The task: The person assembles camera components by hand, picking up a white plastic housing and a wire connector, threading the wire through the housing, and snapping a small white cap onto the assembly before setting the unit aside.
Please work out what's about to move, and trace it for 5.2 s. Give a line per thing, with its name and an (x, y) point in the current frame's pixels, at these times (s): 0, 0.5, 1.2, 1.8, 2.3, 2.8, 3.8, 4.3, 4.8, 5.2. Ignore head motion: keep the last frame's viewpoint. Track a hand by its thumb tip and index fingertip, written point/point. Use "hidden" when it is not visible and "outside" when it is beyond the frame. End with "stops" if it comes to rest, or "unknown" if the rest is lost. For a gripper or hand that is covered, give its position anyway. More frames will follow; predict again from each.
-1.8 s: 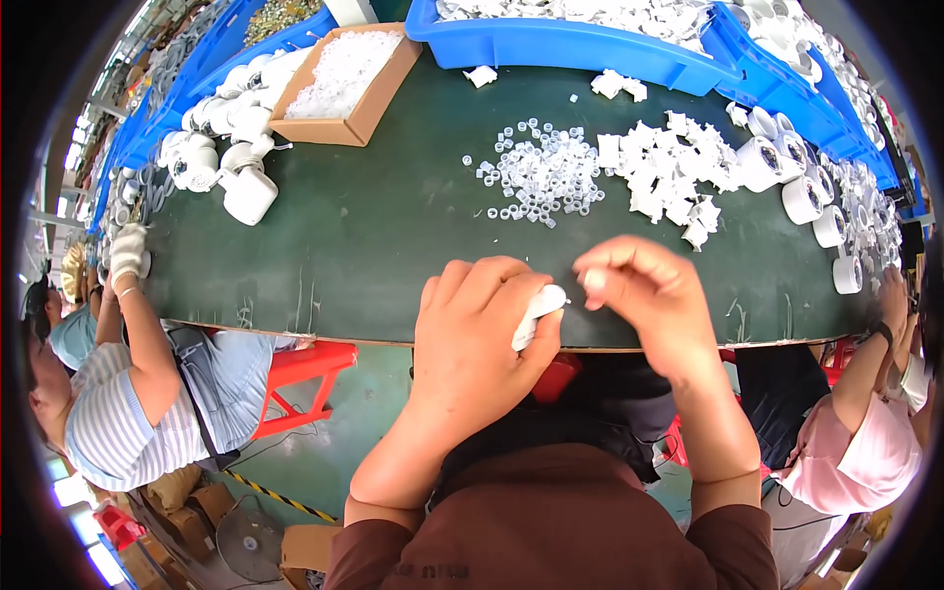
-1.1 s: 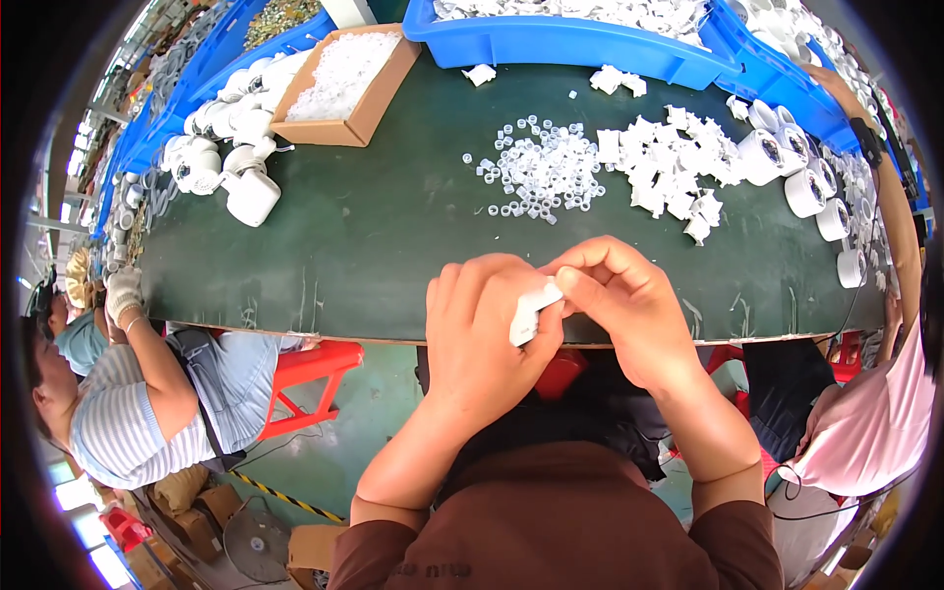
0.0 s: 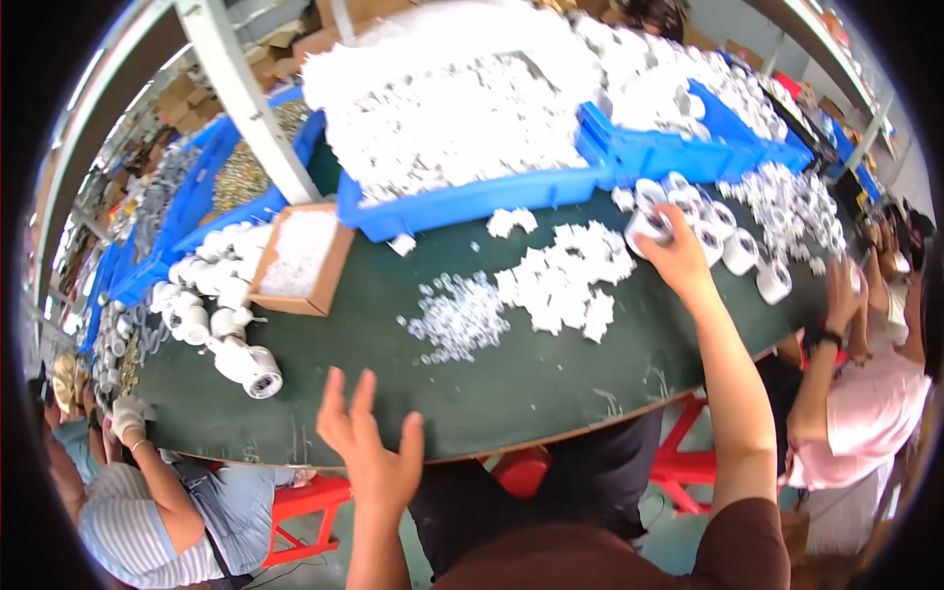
white camera housing with wire: (649, 232) (543, 358) (457, 413) (465, 434) (469, 442) (452, 434) (432, 430) (427, 445) (454, 434) (448, 438)
small white plastic cap: hidden hidden (573, 331) (573, 331) (562, 358) (564, 363) (444, 421) (431, 429) (461, 418) (458, 424)
small clear plastic ring: hidden hidden hidden hidden hidden hidden hidden hidden (504, 321) (510, 379)
left hand: (399, 423)/(363, 379) (483, 430)/(466, 383) (476, 414)/(470, 394) (475, 425)/(473, 412) (472, 429)/(474, 422) (457, 417)/(460, 411) (455, 428)/(455, 396) (468, 433)/(449, 404) (481, 424)/(473, 404) (477, 430)/(471, 411)
right hand: (639, 236)/(652, 207) (556, 389)/(554, 316) (503, 405)/(497, 396) (512, 418)/(506, 405) (583, 372)/(584, 363) (594, 365)/(580, 343) (475, 438)/(463, 399) (482, 422)/(471, 398) (519, 326)/(516, 315) (517, 374)/(513, 369)

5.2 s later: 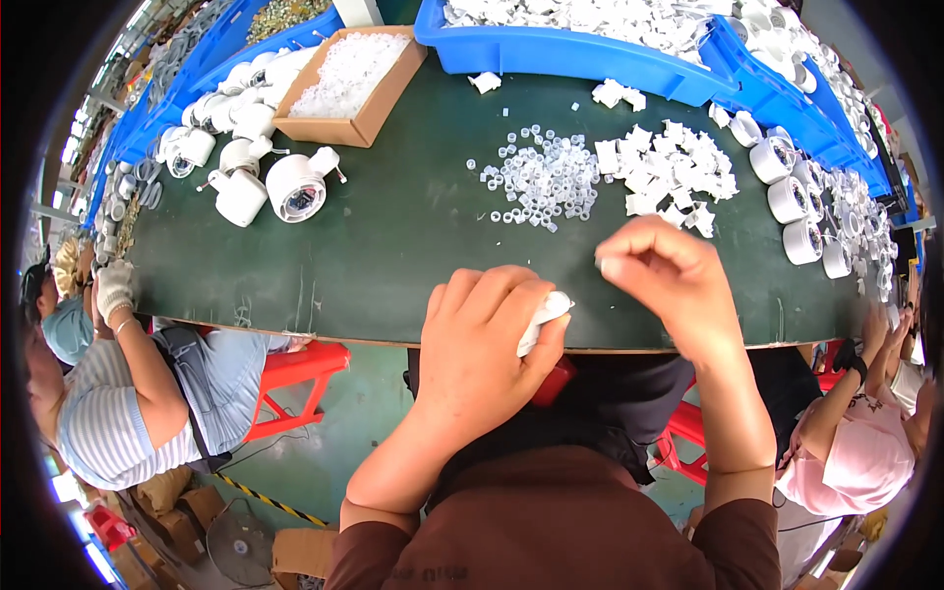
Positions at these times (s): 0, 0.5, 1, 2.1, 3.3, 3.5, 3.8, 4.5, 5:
white camera housing with wire: (537, 323) (540, 326) (527, 323) (218, 185) (229, 189) stops
white camera housing with wire: (802, 240) (802, 240) (802, 240) (802, 240) (532, 317) (531, 311) (544, 335) (540, 339) (529, 342)
small white plastic cap: hidden hidden hidden hidden (711, 220) (711, 220) (711, 220) (711, 220) (682, 217)
small clear plastic ring: (602, 264) (557, 297) (550, 293) hidden hidden hidden hidden hidden hidden
left hand: (544, 318)/(547, 291) (546, 319)/(546, 292) (539, 310)/(536, 295) (227, 172)/(198, 160) (556, 326)/(556, 281) (557, 320)/(556, 284) (578, 334)/(569, 290) (567, 326)/(567, 303) (557, 324)/(557, 310)
right hand: (609, 261)/(607, 253) (562, 305)/(559, 293) (559, 296)/(553, 284) (803, 235)/(825, 229) (596, 334)/(593, 311) (590, 312)/(590, 295) (616, 300)/(620, 292) (586, 321)/(589, 316) (674, 233)/(681, 206)

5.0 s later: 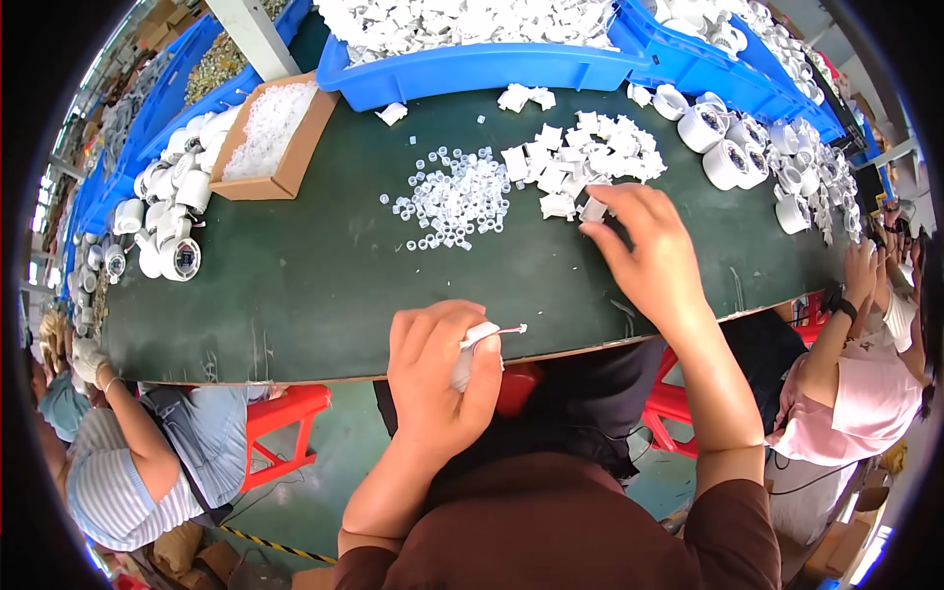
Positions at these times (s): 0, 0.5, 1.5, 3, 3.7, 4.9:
white camera housing with wire: (475, 358) (487, 367) (461, 334) (460, 341) (458, 349) (242, 278)
small white plastic cap: (594, 211) (577, 253) (460, 334) (457, 324) (458, 331) hidden
small clear plastic ring: hidden hidden hidden (468, 241) (478, 319) hidden
left hand: (482, 341)/(481, 327) (491, 345)/(492, 334) (454, 340)/(457, 298) (479, 335)/(467, 308) (480, 335)/(466, 311) (279, 304)/(221, 279)
right hand: (599, 226)/(600, 198) (577, 265)/(575, 227) (490, 359)/(475, 309) (488, 243)/(486, 237) (489, 330)/(477, 313) (646, 182)/(667, 151)

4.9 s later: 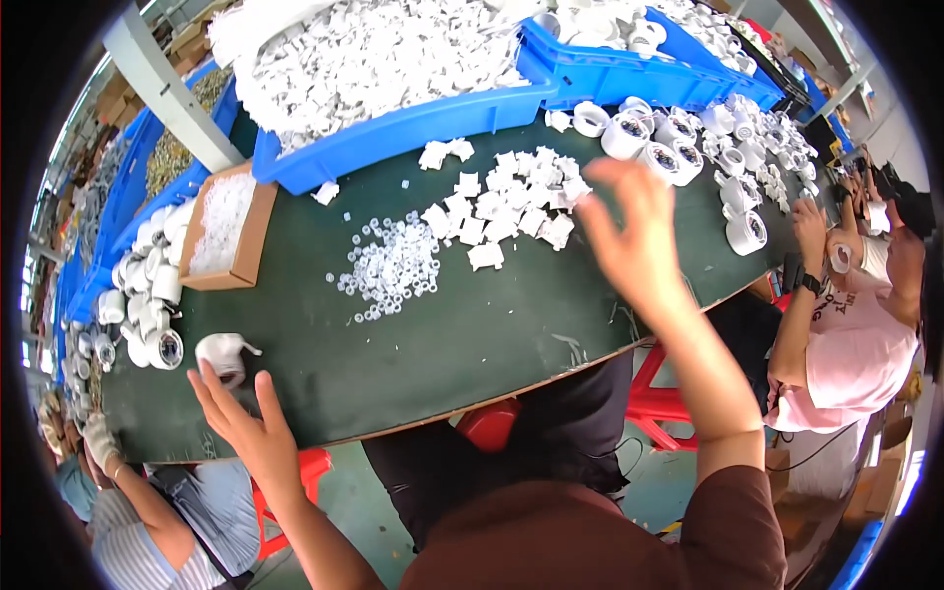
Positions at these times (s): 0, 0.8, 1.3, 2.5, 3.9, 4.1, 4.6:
white camera housing with wire: (221, 358) (191, 325) stops
white camera housing with wire: (656, 162) (489, 365) (448, 383) (449, 411) (434, 400) (430, 404) (424, 398)
small white plastic cap: (485, 257) (485, 257) (485, 257) (472, 300) (412, 387) stops
left hand: (259, 377)/(204, 359) (494, 387)/(461, 321) (444, 385)/(433, 352) (422, 382)/(438, 379) (430, 398)/(410, 361) (425, 400)/(408, 367) (418, 401)/(404, 375)
right hand: (579, 207)/(595, 172) (495, 393)/(491, 322) (460, 375)/(447, 365) (493, 307)/(467, 271) (438, 401)/(422, 367) (441, 389)/(429, 369) (439, 382)/(442, 380)

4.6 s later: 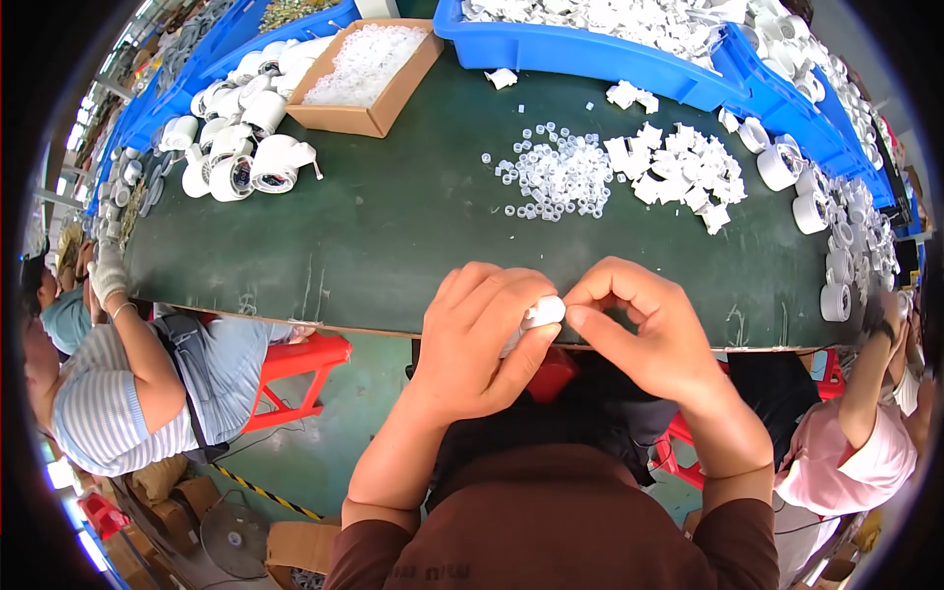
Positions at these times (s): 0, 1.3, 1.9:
white camera housing with wire: (528, 324) (562, 323) (555, 325)
small white plastic cap: (547, 310) (570, 306) (572, 304)
left hand: (547, 324)/(546, 291) (571, 316)/(572, 286) (565, 316)/(570, 298)
right hand: (578, 311)/(578, 311) (585, 297)/(582, 289) (585, 301)/(570, 278)

